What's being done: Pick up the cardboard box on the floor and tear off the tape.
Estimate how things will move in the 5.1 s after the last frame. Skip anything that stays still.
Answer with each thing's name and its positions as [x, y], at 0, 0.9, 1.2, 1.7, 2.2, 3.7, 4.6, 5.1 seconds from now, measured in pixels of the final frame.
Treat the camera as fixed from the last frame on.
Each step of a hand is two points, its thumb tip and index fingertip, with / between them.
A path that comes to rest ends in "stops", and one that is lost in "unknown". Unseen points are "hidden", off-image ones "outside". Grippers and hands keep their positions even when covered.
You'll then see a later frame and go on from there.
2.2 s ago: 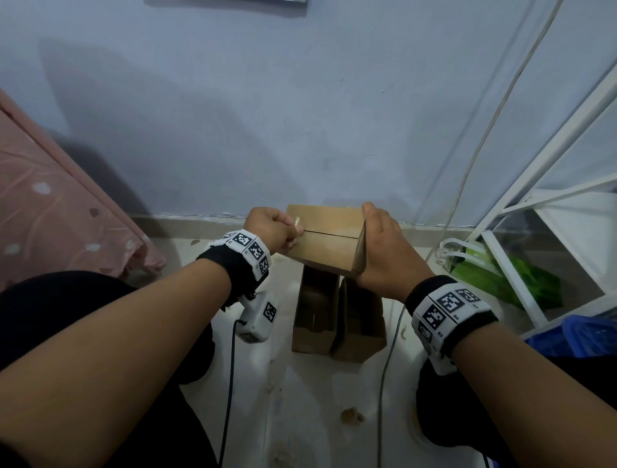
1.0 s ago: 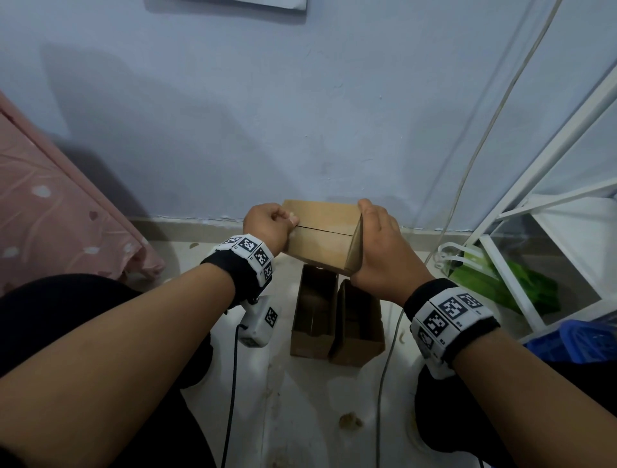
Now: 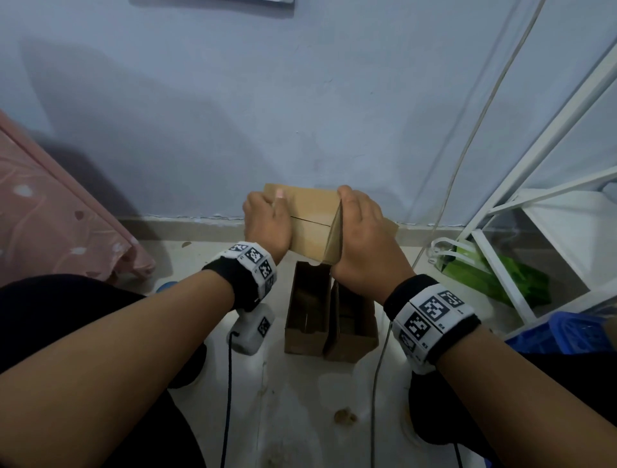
brown cardboard box with flaps: [316, 224] [314, 234] [312, 230] [308, 217] [315, 225] [310, 228] [310, 233] [321, 237]
left hand: [280, 190]/[274, 201] [242, 169]/[248, 197] [234, 175]/[247, 199] [229, 182]/[244, 197] [246, 169]/[253, 193] [218, 156]/[238, 200] [226, 165]/[240, 189] [246, 172]/[282, 203]
right hand: [332, 257]/[341, 191] [328, 276]/[302, 202] [325, 272]/[308, 193] [325, 212]/[324, 170] [359, 186]/[355, 214] [359, 202]/[355, 219] [362, 208]/[360, 225] [377, 214]/[383, 233]

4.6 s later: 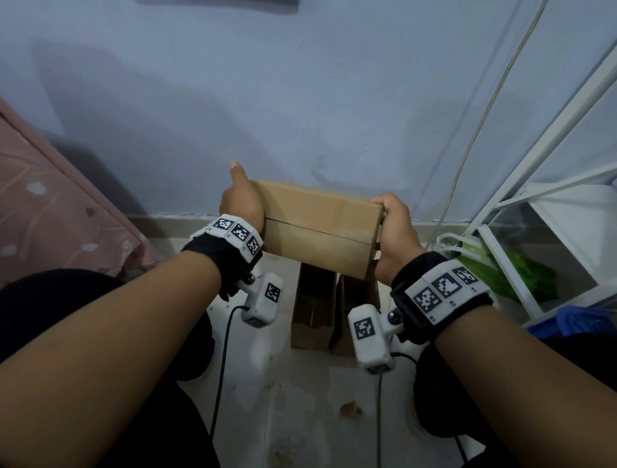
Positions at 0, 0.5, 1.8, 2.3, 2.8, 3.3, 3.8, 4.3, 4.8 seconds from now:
brown cardboard box with flaps: [316, 228] [327, 232] [342, 228] [347, 233] [355, 219] [322, 235] [318, 241] [362, 221] [344, 217]
left hand: [233, 161]/[246, 185] [253, 168]/[289, 198] [271, 162]/[284, 170] [300, 177]/[311, 203] [294, 177]/[311, 195] [261, 177]/[287, 200] [241, 171]/[277, 191] [274, 173]/[312, 202] [280, 194]/[282, 197]
right hand: [367, 202]/[366, 219] [383, 208]/[388, 227] [391, 215]/[374, 231] [390, 214]/[377, 235] [389, 212]/[382, 227] [359, 228]/[359, 240] [361, 229]/[355, 238] [403, 212]/[403, 223] [392, 211]/[384, 218]

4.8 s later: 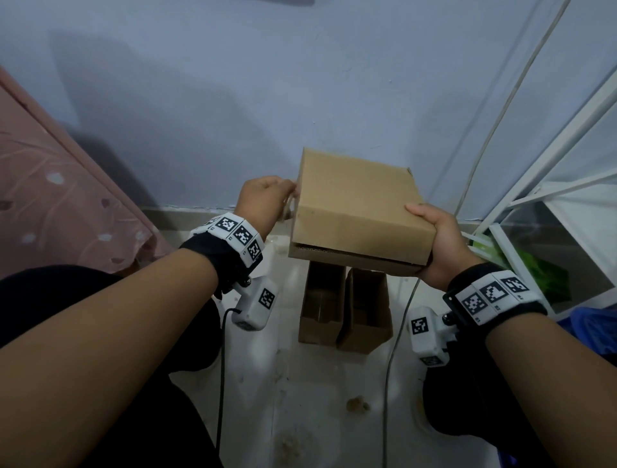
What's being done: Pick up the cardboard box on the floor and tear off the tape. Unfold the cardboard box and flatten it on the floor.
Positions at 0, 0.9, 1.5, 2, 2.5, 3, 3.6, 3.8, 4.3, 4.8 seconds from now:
brown cardboard box with flaps: [358, 211] [337, 228] [359, 211] [359, 207] [384, 206] [381, 210] [368, 216] [357, 213] [368, 212] [355, 249]
left hand: [294, 188]/[297, 191] [260, 158]/[301, 182] [273, 152]/[301, 178] [281, 165]/[313, 195] [312, 200]/[324, 210] [317, 203]/[320, 209] [322, 209]/[322, 200] [317, 200]/[315, 168] [328, 217]/[341, 162] [297, 230]/[299, 239]
right hand: [407, 206]/[398, 213] [386, 218]/[374, 228] [407, 200]/[402, 211] [408, 199]/[404, 209] [422, 196]/[417, 201] [421, 203]/[415, 212] [406, 222]/[389, 234] [402, 233]/[387, 238] [409, 251]/[394, 256] [378, 215]/[370, 224]

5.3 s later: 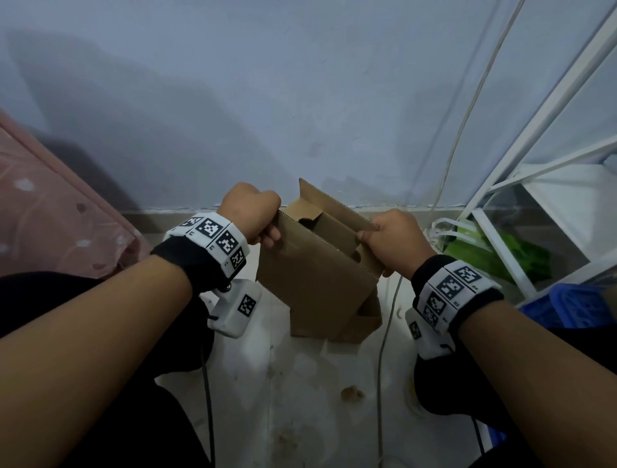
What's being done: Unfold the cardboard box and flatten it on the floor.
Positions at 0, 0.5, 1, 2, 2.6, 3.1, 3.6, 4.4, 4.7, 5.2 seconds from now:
brown cardboard box with flaps: [321, 261] [322, 236] [326, 220] [330, 222] [330, 223] [333, 225] [332, 226] [322, 207] [308, 202] [330, 211]
left hand: [267, 208]/[274, 218] [302, 236]/[275, 208] [284, 210]/[272, 204] [291, 209]/[284, 196] [291, 210]/[284, 197] [294, 215]/[282, 204] [288, 205]/[281, 207] [287, 174]/[288, 181] [299, 168]/[293, 175] [287, 205]/[293, 181]
right hand: [363, 233]/[368, 248] [351, 212]/[345, 212] [353, 199]/[422, 172] [366, 225]/[374, 213] [365, 226]/[374, 217] [373, 228]/[390, 196] [384, 230]/[395, 201] [381, 236]/[363, 215] [367, 244]/[353, 204] [365, 225]/[386, 199]

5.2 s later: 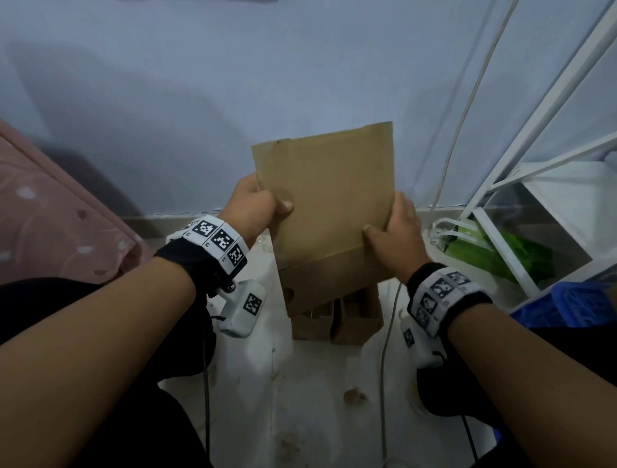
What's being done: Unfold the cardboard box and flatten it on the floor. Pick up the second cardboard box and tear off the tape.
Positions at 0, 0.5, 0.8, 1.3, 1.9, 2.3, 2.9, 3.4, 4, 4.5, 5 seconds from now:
brown cardboard box with flaps: [328, 214] [345, 210] [362, 185] [311, 207] [260, 233] [231, 292] [275, 307] [269, 313] stops
narrow open-ended brown cardboard box: [312, 322] [312, 322] [312, 322] [312, 322] [312, 322] [312, 322] [312, 322] [312, 322] [342, 262] [341, 201] [311, 122]
left hand: [285, 208]/[291, 185] [303, 201]/[305, 183] [289, 184]/[303, 179] [262, 184]/[278, 196] [219, 225]/[217, 239] [201, 295]/[195, 293] [258, 335]/[263, 309] [288, 319]/[291, 299] [326, 298]/[323, 299] [326, 207]/[295, 203] [290, 141]/[261, 133]
right hand: [363, 227]/[384, 201] [376, 233]/[380, 236] [395, 209]/[376, 215] [356, 236]/[362, 201] [302, 248]/[306, 229] [260, 294]/[265, 286] [292, 324]/[296, 304] [293, 300]/[290, 287] [331, 299]/[332, 306] [332, 205]/[331, 213] [350, 114]/[353, 121]

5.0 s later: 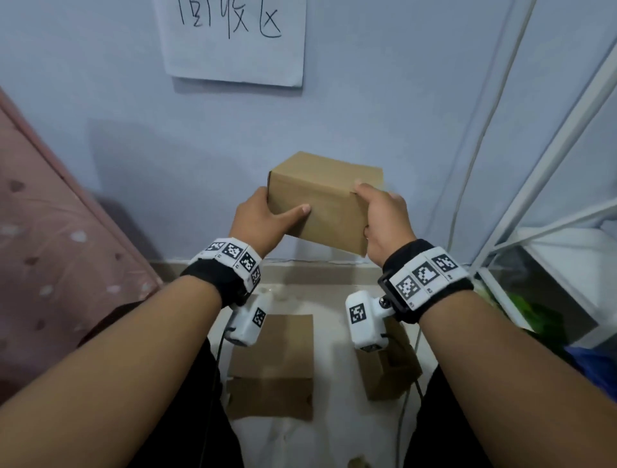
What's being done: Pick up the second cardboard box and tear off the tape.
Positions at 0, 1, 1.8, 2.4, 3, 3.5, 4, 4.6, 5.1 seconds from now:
narrow open-ended brown cardboard box: [325, 202] [320, 215] [326, 211] [338, 220] [341, 223] [349, 224] [352, 226] [344, 227] [346, 228]
left hand: [306, 205]/[282, 197] [303, 198]/[276, 205] [303, 190]/[286, 204] [321, 200]/[303, 211] [331, 218]/[306, 216] [329, 224]/[310, 218] [325, 228]/[311, 221] [331, 232]/[304, 223] [320, 229]/[305, 221]
right hand: [356, 186]/[359, 192] [342, 194]/[344, 196] [347, 193]/[349, 197] [365, 198]/[368, 200] [374, 199]/[374, 201] [380, 201]/[381, 198] [383, 202]/[383, 199] [375, 205]/[375, 203] [377, 206]/[377, 202]

